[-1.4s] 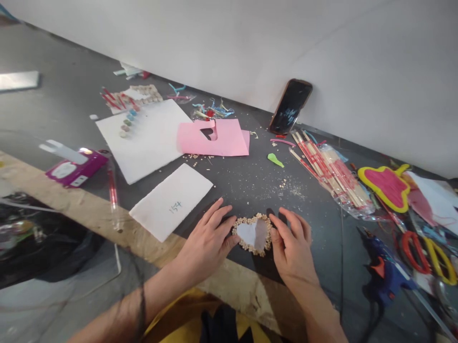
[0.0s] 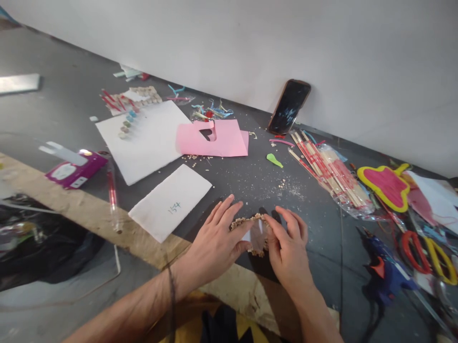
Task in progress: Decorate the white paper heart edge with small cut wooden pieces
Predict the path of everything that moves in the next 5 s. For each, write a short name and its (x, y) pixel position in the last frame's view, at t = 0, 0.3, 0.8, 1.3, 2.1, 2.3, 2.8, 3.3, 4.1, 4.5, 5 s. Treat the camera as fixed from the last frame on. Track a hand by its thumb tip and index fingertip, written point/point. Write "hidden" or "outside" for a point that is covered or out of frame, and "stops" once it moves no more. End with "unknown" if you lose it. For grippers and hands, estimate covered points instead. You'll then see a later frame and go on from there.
left hand: (246, 239)/(254, 221) (229, 227)/(232, 223) (204, 254)/(192, 271) (200, 253)/(198, 261) (200, 243)/(210, 228) (203, 246)/(212, 231) (215, 260)/(226, 250) (252, 300)/(264, 266) (247, 287)/(252, 261) stops
right hand: (272, 231)/(264, 216) (314, 234)/(302, 233) (332, 303)/(319, 313) (339, 318)/(325, 324) (357, 323)/(335, 323) (357, 318)/(334, 318) (283, 285)/(280, 268) (279, 268)/(271, 252) (274, 270)/(266, 256) stops

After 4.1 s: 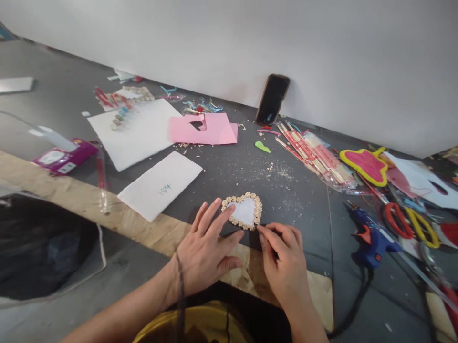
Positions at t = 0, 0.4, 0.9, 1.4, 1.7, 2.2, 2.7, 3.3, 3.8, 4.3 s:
blue hot glue gun: (372, 238) (372, 238) (372, 238) (372, 238) (372, 238) (372, 238) (372, 238) (372, 238) (376, 234) (399, 268)
left hand: (240, 258)/(244, 233) (239, 257)/(243, 233) (239, 256)/(243, 233) (210, 232)/(228, 229) (207, 226)/(217, 224) (220, 196)/(225, 196) (220, 200)/(225, 204) (234, 249)/(252, 247) outside outside
right hand: (265, 239)/(257, 226) (265, 239)/(257, 226) (266, 237)/(260, 227) (280, 235)/(277, 236) (278, 236)/(275, 236) (277, 233)/(273, 231) (274, 234)/(270, 230) (361, 263)/(359, 260) (368, 244)/(386, 243) unknown

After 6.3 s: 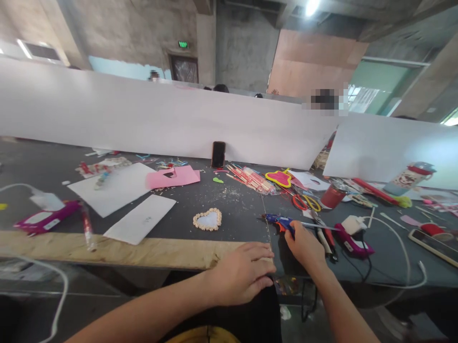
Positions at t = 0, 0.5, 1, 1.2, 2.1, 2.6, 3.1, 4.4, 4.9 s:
red and clear chopstick wrapper: hidden hidden hidden hidden hidden (261, 163) (278, 150) (227, 293) (226, 292)
wooden chopstick: hidden hidden hidden hidden hidden (261, 163) (278, 150) (239, 293) (237, 289)
wooden chopstick: hidden hidden hidden hidden hidden (261, 163) (278, 150) (239, 294) (236, 291)
left hand: (271, 282)/(272, 274) (185, 235)/(190, 223) (178, 231)/(183, 219) (177, 233)/(183, 220) (178, 232)/(184, 222) (178, 233)/(185, 222) (177, 229)/(183, 222) (205, 292)/(207, 304) (207, 297)/(206, 317)
right hand: (290, 229)/(291, 225) (293, 206)/(291, 204) (255, 185)/(257, 183) (251, 182)/(253, 178) (253, 178)/(252, 179) (259, 172)/(263, 170) (271, 154)/(270, 155) (255, 289)/(251, 288) (250, 282)/(243, 281)

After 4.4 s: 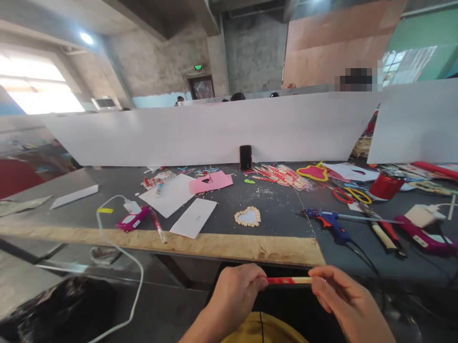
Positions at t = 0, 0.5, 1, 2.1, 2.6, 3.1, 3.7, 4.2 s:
red and clear chopstick wrapper: (282, 280) (280, 279) (272, 278) (230, 196) (201, 181) hidden hidden hidden
wooden chopstick: (293, 280) (291, 276) (289, 274) hidden hidden hidden (264, 204) (194, 192)
wooden chopstick: (293, 281) (291, 278) (289, 276) hidden hidden hidden (268, 204) (316, 209)
left hand: (261, 278)/(264, 289) (263, 283)/(266, 301) (259, 282)/(259, 298) (219, 204)/(223, 206) (201, 190)/(198, 187) (209, 191)/(206, 186) (247, 212)/(253, 218) (207, 187)/(209, 187)
right hand: (309, 276)/(304, 277) (304, 269)/(295, 270) (303, 270)/(293, 263) unknown

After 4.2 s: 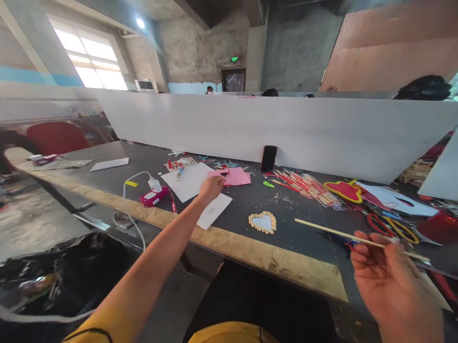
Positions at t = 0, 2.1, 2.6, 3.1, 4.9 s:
wooden chopstick: (358, 239) (247, 198) (247, 198) (288, 245) (289, 197)
metal shears with red and cream handles: hidden (441, 288) (446, 217) (356, 243) (303, 180)
left hand: (228, 183)/(229, 183) (254, 198)/(256, 198) (254, 199)/(255, 200) (309, 260)/(301, 234) (298, 196)/(290, 198)
right hand: (382, 237)/(369, 236) (405, 248)/(417, 251) (430, 209)/(450, 210) (350, 228)/(343, 224) (300, 184)/(295, 179)

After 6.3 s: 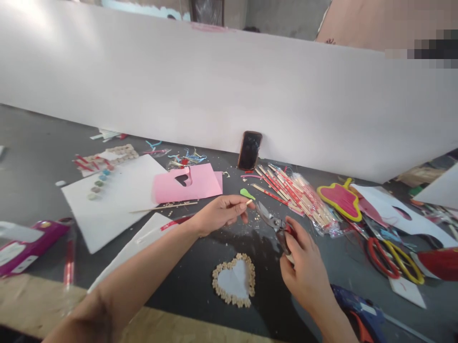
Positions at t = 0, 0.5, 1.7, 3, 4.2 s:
wooden chopstick: (233, 210) (236, 215) (237, 220) (234, 217) (232, 218)
metal shears with red and cream handles: (279, 229) (276, 233) (273, 236) (268, 238) (275, 243)
left hand: (248, 203)/(255, 206) (253, 215)/(252, 229) (251, 220)/(254, 236) (252, 219)/(253, 228) (253, 220)/(254, 225)
right hand: (289, 253)/(278, 236) (286, 257)/(275, 240) (274, 247)/(275, 229) (270, 249)/(270, 229) (347, 325)/(363, 300)

